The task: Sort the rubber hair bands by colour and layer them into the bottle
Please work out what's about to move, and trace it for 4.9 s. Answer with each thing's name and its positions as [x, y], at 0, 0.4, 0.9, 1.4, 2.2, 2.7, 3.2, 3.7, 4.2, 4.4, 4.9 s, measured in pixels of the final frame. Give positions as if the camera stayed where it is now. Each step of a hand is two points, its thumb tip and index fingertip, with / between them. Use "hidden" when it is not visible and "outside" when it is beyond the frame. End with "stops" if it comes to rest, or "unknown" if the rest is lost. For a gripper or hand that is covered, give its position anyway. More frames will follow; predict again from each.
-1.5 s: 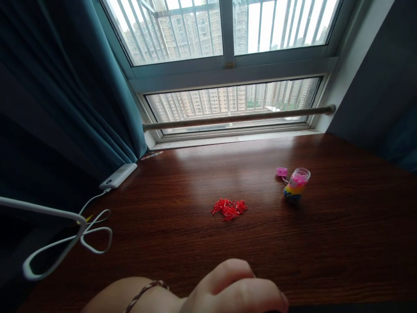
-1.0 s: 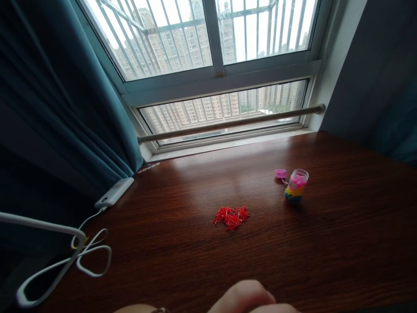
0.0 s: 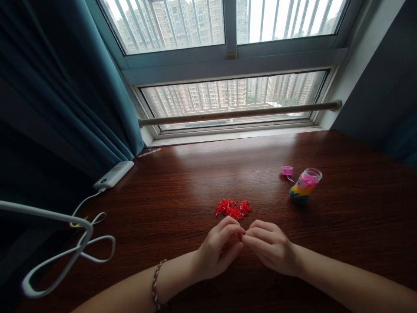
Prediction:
clear bottle with layered coloured bands: [305, 186] [305, 186] [305, 186] [305, 186] [292, 194] stops
left hand: [240, 247]/[246, 236] [242, 244]/[244, 242] [244, 247]/[243, 252] [247, 256]/[247, 257] [251, 263]/[248, 265] [232, 220]/[233, 220] [225, 207]/[226, 208] [224, 204]/[226, 204] [225, 205]/[225, 205] [225, 205]/[226, 205] [226, 206]/[230, 203]
right hand: [251, 246]/[242, 246] [258, 255]/[239, 244] [259, 259]/[240, 248] [306, 175]/[344, 149] [287, 194]/[299, 170] [297, 191]/[313, 171] [248, 231]/[246, 229] [241, 223]/[234, 215] [243, 217]/[234, 212] [243, 215]/[237, 210] [243, 215]/[238, 216]

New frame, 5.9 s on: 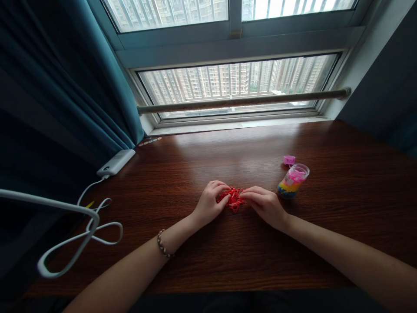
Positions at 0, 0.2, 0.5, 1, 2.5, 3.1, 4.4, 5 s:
small bunch of red hair bands: hidden hidden hidden [246, 198] [298, 168] [301, 170] stops
left hand: [229, 195]/[233, 191] [229, 195]/[233, 191] [229, 195]/[233, 191] [229, 194]/[233, 190] [224, 196]/[225, 198] [230, 195]/[231, 193] [235, 202]/[236, 200] [236, 205]/[235, 201]
right hand: [247, 199]/[239, 198] [246, 200]/[237, 198] [242, 205]/[237, 197] [247, 199]/[243, 198] [305, 165]/[298, 167] [240, 203]/[231, 193] [239, 204]/[235, 198] [239, 206]/[236, 204]

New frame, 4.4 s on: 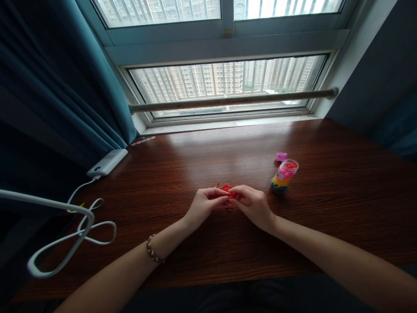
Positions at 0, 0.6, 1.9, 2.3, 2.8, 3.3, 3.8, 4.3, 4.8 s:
small bunch of red hair bands: [231, 196] [230, 199] [291, 158] [292, 163] stops
left hand: [229, 198]/[230, 196] [230, 200]/[229, 197] [289, 157]/[288, 156] [295, 163]/[294, 164] [307, 186]/[291, 178] [295, 172]/[295, 171] [289, 176]/[293, 169] [245, 166]/[249, 164] [217, 180]/[220, 179]
right hand: [233, 200]/[229, 194] [232, 202]/[230, 200] [231, 202]/[232, 204] [230, 202]/[230, 204] [230, 202]/[229, 204] [230, 203]/[230, 204] [230, 203]/[231, 205] [240, 192]/[235, 195] [243, 187]/[240, 190]

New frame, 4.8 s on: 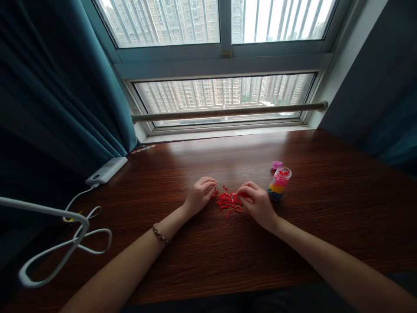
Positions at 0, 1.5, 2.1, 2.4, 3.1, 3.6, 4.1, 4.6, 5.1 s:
small bunch of red hair bands: [238, 197] [286, 168] [285, 172] [285, 173] hidden hidden hidden hidden hidden
left hand: [216, 188]/[218, 187] [218, 190]/[221, 190] [218, 190]/[221, 191] [218, 190]/[221, 191] [217, 188]/[218, 190] [224, 208]/[219, 197] [224, 201]/[226, 201] [231, 201]/[232, 199] [232, 203]/[233, 198]
right hand: [240, 195]/[237, 198] [292, 165]/[285, 166] [291, 162]/[283, 162] [295, 168]/[285, 156] [284, 181]/[270, 161] [288, 177]/[277, 163] [241, 202]/[235, 200] [234, 202]/[228, 193] [236, 201]/[232, 200]

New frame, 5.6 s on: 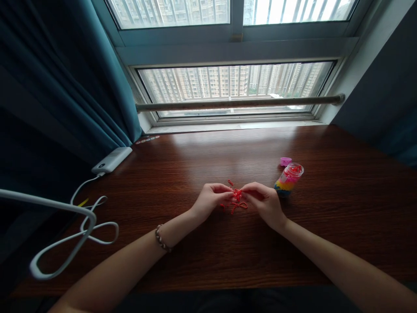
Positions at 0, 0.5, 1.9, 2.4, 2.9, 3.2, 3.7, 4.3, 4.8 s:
small bunch of red hair bands: [237, 194] [233, 198] [235, 194] [238, 197] [229, 185] [229, 184] [229, 184] [299, 162] [300, 167]
left hand: [235, 194]/[235, 193] [235, 194]/[236, 192] [238, 199]/[239, 191] [239, 200]/[239, 198] [227, 186]/[226, 184] [227, 185]/[225, 183] [227, 185]/[226, 183] [296, 161]/[295, 160] [302, 169]/[302, 174]
right hand: [244, 195]/[241, 193] [240, 202]/[234, 202] [240, 200]/[237, 202] [240, 201]/[239, 201] [246, 193]/[241, 192] [244, 197]/[241, 194] [240, 200]/[234, 200] [237, 203]/[234, 204] [238, 202]/[235, 204]

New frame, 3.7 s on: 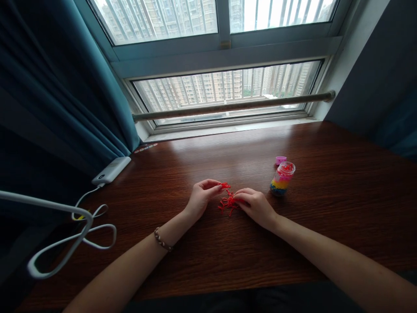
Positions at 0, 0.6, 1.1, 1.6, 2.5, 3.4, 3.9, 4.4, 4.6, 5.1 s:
pile of red hair bands: [228, 202] [229, 203] [229, 203] [229, 203] [229, 203] [229, 202] [230, 202] [231, 199] [233, 200] [233, 195]
small bunch of red hair bands: [225, 186] [288, 161] [291, 165] [290, 169] [290, 169] hidden hidden hidden hidden hidden
left hand: [223, 187]/[222, 185] [285, 160]/[285, 159] [293, 167]/[294, 171] [292, 188]/[290, 176] [257, 177]/[259, 175] [228, 203]/[232, 191] [228, 207]/[233, 192] [229, 200]/[230, 195] [230, 200]/[231, 195] [232, 202]/[234, 193]

